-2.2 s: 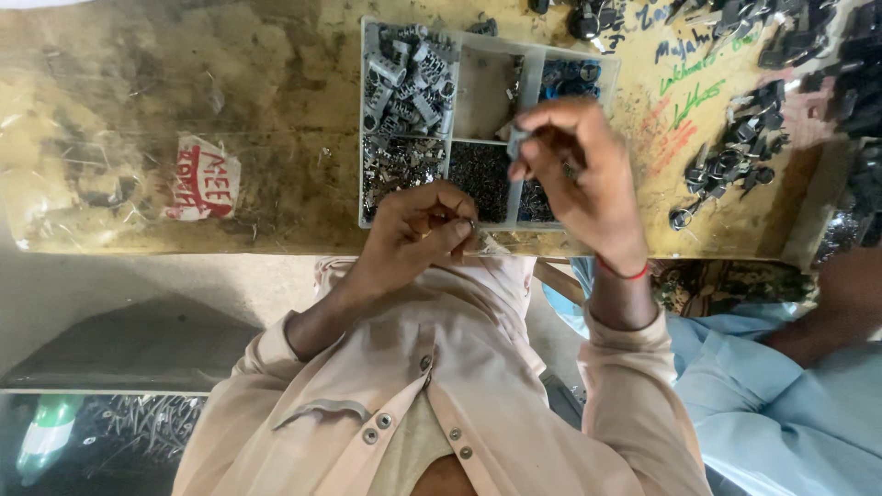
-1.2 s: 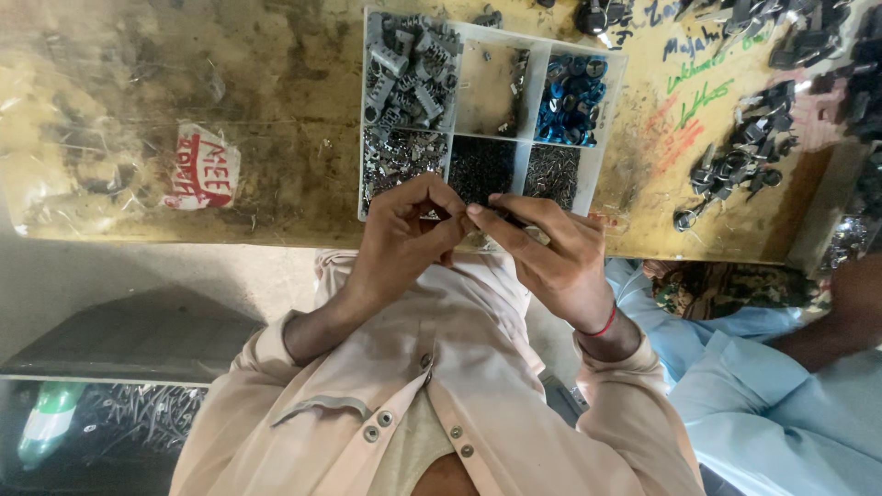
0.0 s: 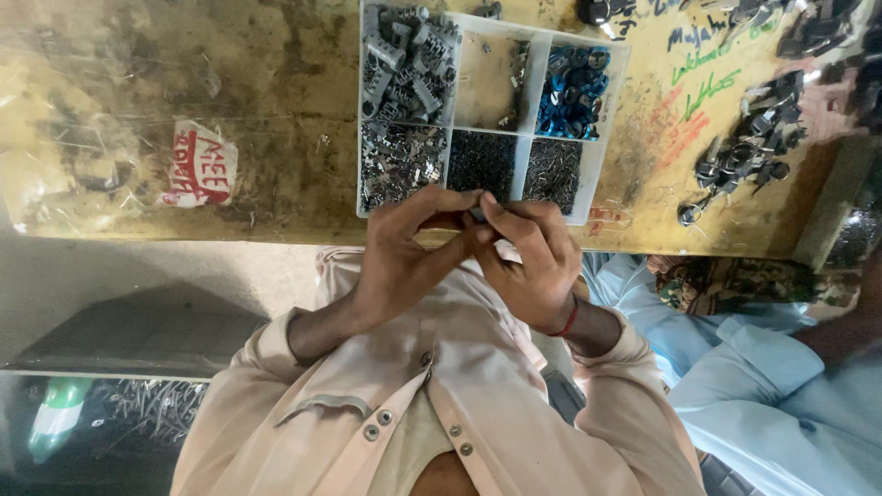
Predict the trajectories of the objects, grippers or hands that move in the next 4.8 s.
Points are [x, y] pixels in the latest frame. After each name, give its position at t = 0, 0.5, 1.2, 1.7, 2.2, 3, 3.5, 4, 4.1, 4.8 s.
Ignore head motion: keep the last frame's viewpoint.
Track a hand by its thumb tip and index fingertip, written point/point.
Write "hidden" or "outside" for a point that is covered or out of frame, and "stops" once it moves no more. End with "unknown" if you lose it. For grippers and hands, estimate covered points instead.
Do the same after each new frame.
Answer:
grey lock cylinder: [475, 209] hidden hidden hidden [488, 203] [455, 195] [458, 192] [456, 189] [457, 187] [530, 209]
blue metal lock cap: hidden hidden hidden [577, 102] [506, 204] [472, 197] [474, 195] [473, 194] [474, 192] [530, 233]
bunch of black-headed keys: hidden hidden hidden hidden hidden hidden [797, 12] [856, 131] [846, 140] [582, 236]
left hand: [479, 230]/[478, 198] [466, 229]/[474, 221] [469, 225]/[469, 214] [467, 212]/[467, 211] [465, 235]/[484, 211] [466, 207]/[478, 183] [471, 205]/[481, 175] [466, 202]/[480, 173] [465, 203]/[482, 173] [520, 247]/[539, 214]
right hand: [482, 223]/[490, 197] [519, 96]/[519, 77] [560, 73]/[563, 52] [573, 114]/[574, 94] [524, 207]/[523, 196] unknown

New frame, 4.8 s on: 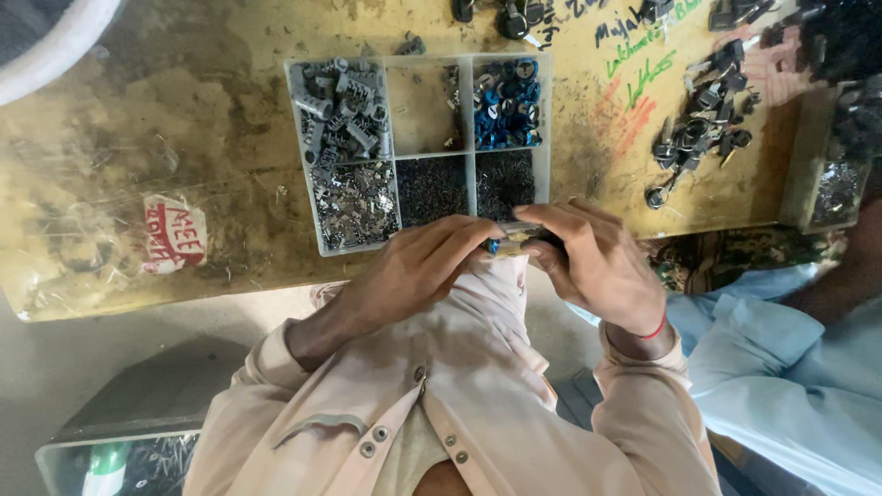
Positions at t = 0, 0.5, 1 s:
grey lock cylinder: [488, 222] [545, 230] [562, 119]
blue metal lock cap: [493, 245] [564, 229] [571, 129]
bunch of black-headed keys: [540, 241] [562, 252] [592, 151]
left hand: [481, 262]/[490, 228] [480, 247]/[487, 197] [405, 213]/[422, 202]
right hand: [525, 246]/[537, 210] [591, 198]/[595, 157] unknown

